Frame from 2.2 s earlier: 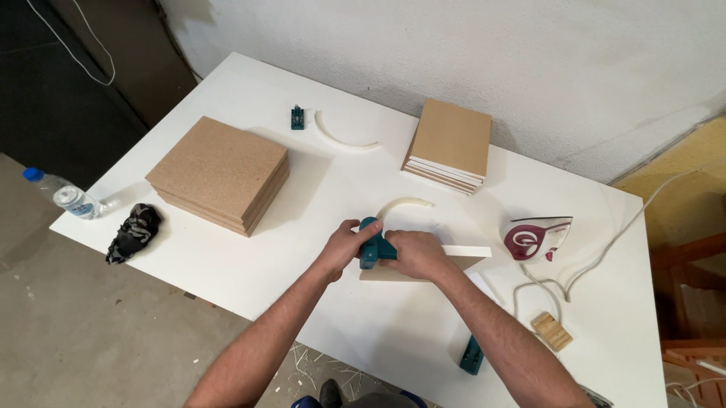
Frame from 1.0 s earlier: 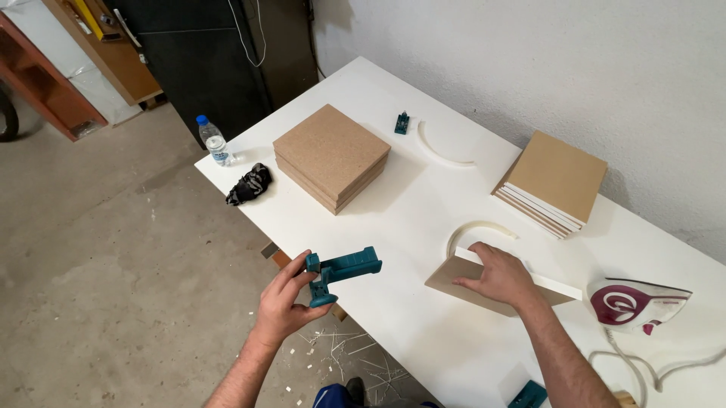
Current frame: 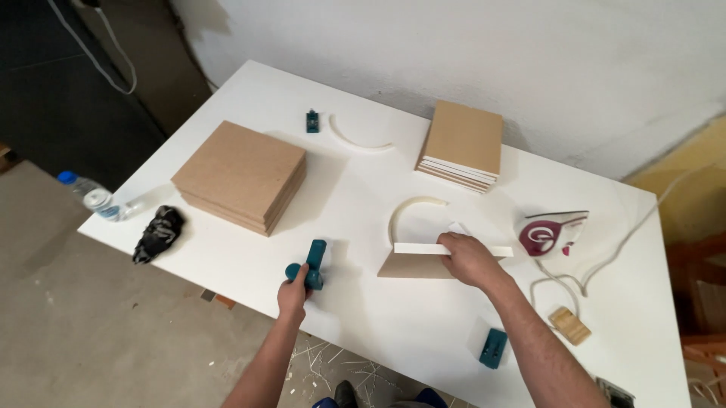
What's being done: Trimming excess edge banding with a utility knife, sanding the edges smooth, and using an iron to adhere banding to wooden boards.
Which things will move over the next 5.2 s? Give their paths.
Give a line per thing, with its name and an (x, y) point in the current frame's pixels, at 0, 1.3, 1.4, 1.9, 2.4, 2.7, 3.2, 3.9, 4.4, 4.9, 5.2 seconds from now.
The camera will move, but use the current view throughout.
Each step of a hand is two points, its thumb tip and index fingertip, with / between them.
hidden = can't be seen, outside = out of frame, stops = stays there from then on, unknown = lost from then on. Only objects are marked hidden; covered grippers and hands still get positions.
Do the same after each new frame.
large teal end cutter: (310, 267) (337, 206) stops
brown board with white edge banding: (437, 262) (428, 317) (421, 325) (418, 331) stops
small teal edge trimmer: (493, 348) (493, 348) (493, 348) (493, 348) (494, 342) outside (352, 383) (417, 403) outside (355, 390) (351, 381)
left hand: (308, 264)/(299, 280) (391, 289)/(408, 291) (401, 303)/(417, 306) (429, 375)/(457, 367) (426, 375)/(452, 367) (425, 376)/(450, 369) (423, 374)/(448, 367) (421, 374)/(448, 368) (421, 374)/(448, 368) (428, 378)/(461, 379) (428, 377)/(460, 376)
right hand: (445, 258)/(437, 245) (444, 348)/(444, 355) (428, 368)/(426, 378) (418, 387)/(415, 395) (488, 343)/(513, 344) outside (362, 387)/(373, 390) (429, 400)/(435, 405) outside (360, 394)/(372, 400) (360, 383)/(371, 389)

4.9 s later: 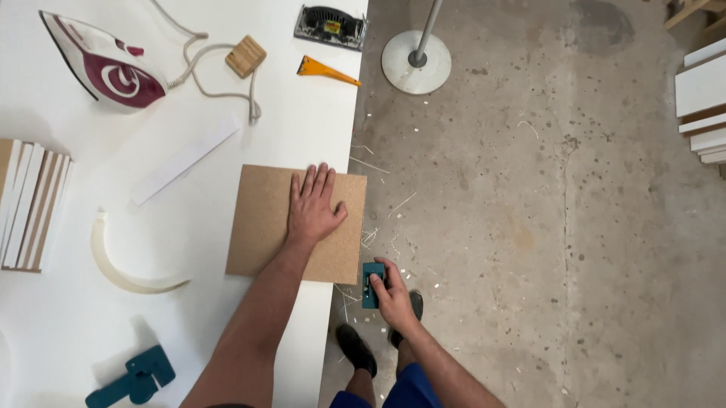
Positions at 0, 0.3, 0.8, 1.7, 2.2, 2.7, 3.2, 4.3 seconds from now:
small teal edge trimmer: (373, 284) (365, 290) (366, 233) (394, 120) (409, 140) (297, 108) (294, 115) (294, 115)
black hand sanding block: (330, 26) (330, 26) (330, 26) (330, 26) (330, 26) (330, 26) (353, 33) (363, 280)
left hand: (343, 208)/(335, 173) (342, 207)/(333, 174) (343, 207)/(334, 174) (339, 204)/(332, 173) (340, 203)/(332, 172) (341, 205)/(332, 172) (338, 201)/(328, 170) (327, 190)/(325, 171)
right hand: (376, 279)/(377, 263) (365, 281)/(368, 265) (363, 225)/(367, 213) (391, 127)/(396, 106) (404, 125)/(407, 124) (297, 99)/(300, 90) (358, 26)/(371, 29) (368, 268)/(371, 262)

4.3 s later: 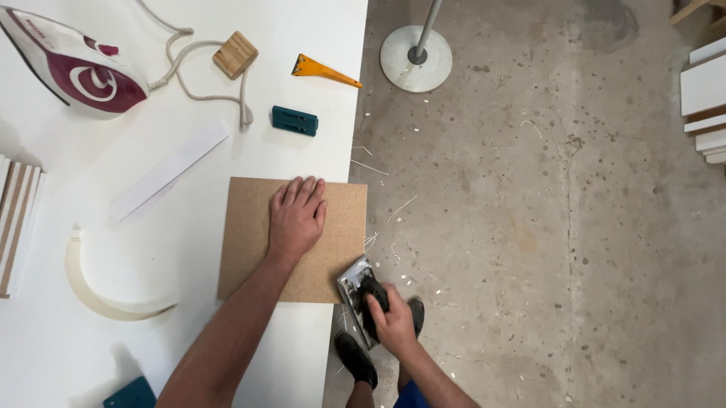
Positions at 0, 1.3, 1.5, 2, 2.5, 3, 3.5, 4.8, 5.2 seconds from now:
black hand sanding block: (365, 299) (363, 297) (370, 212) (366, 148) (323, 106) stops
orange scraper: (323, 71) (323, 71) (323, 71) (323, 71) (321, 68) (366, 293) (349, 340) (362, 249) (370, 208)
right hand: (371, 287)/(374, 279) (367, 280)/(371, 274) (371, 210)/(377, 211) (370, 148)/(380, 146) (327, 77)/(331, 67) (365, 284)/(357, 287) (349, 332)/(342, 335) (362, 237)/(354, 241) (369, 197)/(362, 201)

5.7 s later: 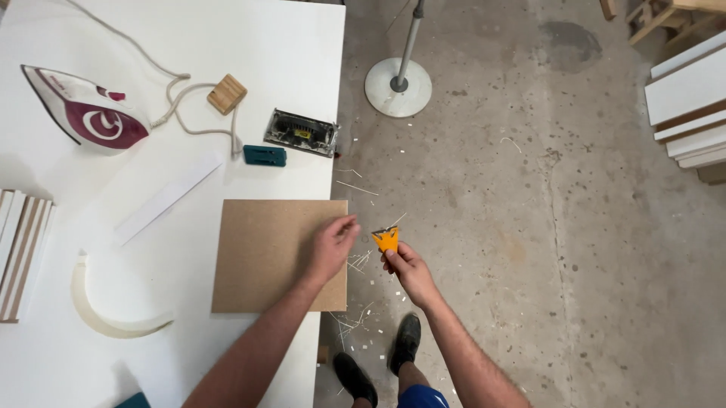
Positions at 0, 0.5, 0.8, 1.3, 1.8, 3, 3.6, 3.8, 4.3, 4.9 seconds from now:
black hand sanding block: (302, 133) (302, 133) (302, 133) (302, 133) (302, 133) (311, 131) (355, 250) (351, 248) (352, 292) (346, 257)
orange scraper: (388, 247) (425, 269) (429, 282) (342, 353) (344, 295) (299, 99) stops
left hand: (355, 230)/(353, 218) (418, 204)/(410, 224) (396, 219)/(393, 216) (313, 233)/(293, 207) (318, 231)/(299, 207) stops
right hand: (389, 252)/(381, 252) (423, 268)/(414, 267) (422, 279)/(417, 280) (342, 341)/(343, 347) (342, 280)/(339, 283) (312, 130)/(316, 116) (359, 247)/(361, 243) (355, 240)/(360, 238) (355, 271)/(357, 272) (347, 251)/(357, 254)

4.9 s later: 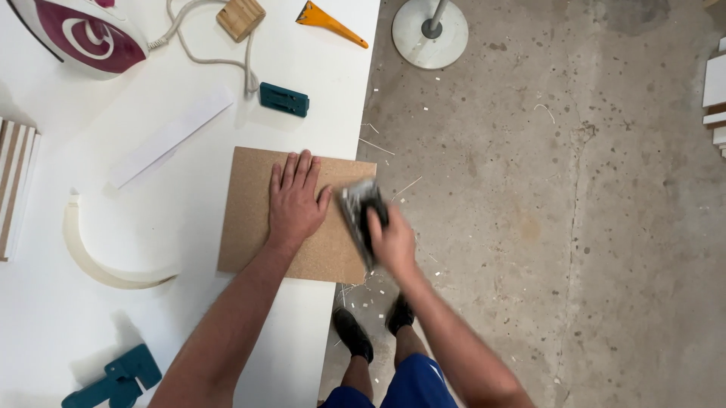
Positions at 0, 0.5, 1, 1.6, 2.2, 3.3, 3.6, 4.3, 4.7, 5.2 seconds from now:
black hand sanding block: (365, 222) (369, 179) (366, 182) (372, 272) (375, 182) (368, 216) (371, 278) (357, 120) (347, 61) (347, 61)
left hand: (333, 187)/(319, 160) (326, 184)/(319, 160) (326, 183)/(319, 159) (325, 183)/(318, 158) (327, 185)/(321, 161) (324, 182)/(320, 158) (321, 180)/(316, 156) (322, 185)/(316, 158) (317, 185)/(310, 158) (315, 182)/(311, 159)
right hand: (369, 216)/(379, 221) (369, 179)/(381, 182) (367, 183)/(380, 187) (379, 241)/(381, 245) (379, 175)/(387, 184) (369, 212)/(382, 216) (373, 250)/(379, 254) (354, 111)/(366, 114) (332, 94)/(332, 66) (378, 346)/(356, 320)

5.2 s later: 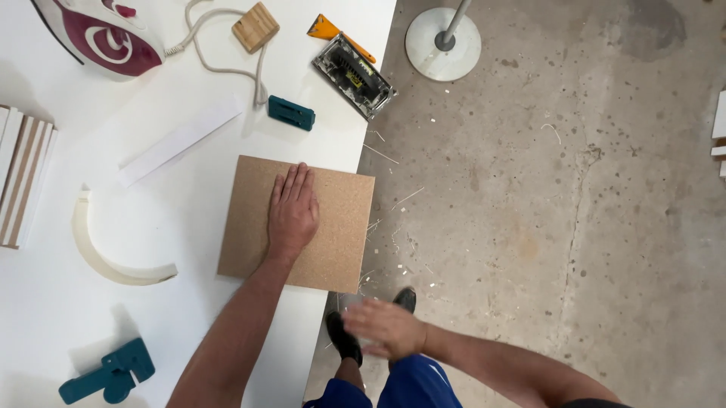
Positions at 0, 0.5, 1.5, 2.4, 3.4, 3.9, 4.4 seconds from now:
brown board with white edge banding: (297, 223) (295, 225) (278, 230) (298, 239) (293, 232) (296, 225) (294, 225)
small teal edge trimmer: (292, 112) (292, 112) (292, 112) (292, 112) (336, 155) (363, 301) (360, 293)
left hand: (312, 195)/(310, 171) (313, 197)/(311, 175) (118, 228)/(183, 190) (236, 245)/(226, 233) (337, 195)/(322, 169) stops
right hand: (360, 359)/(341, 332) (362, 175)/(377, 169) (367, 269)/(373, 252) (354, 232)/(353, 230) (330, 164)/(342, 142) (368, 293)/(366, 277) (362, 284)/(362, 271)

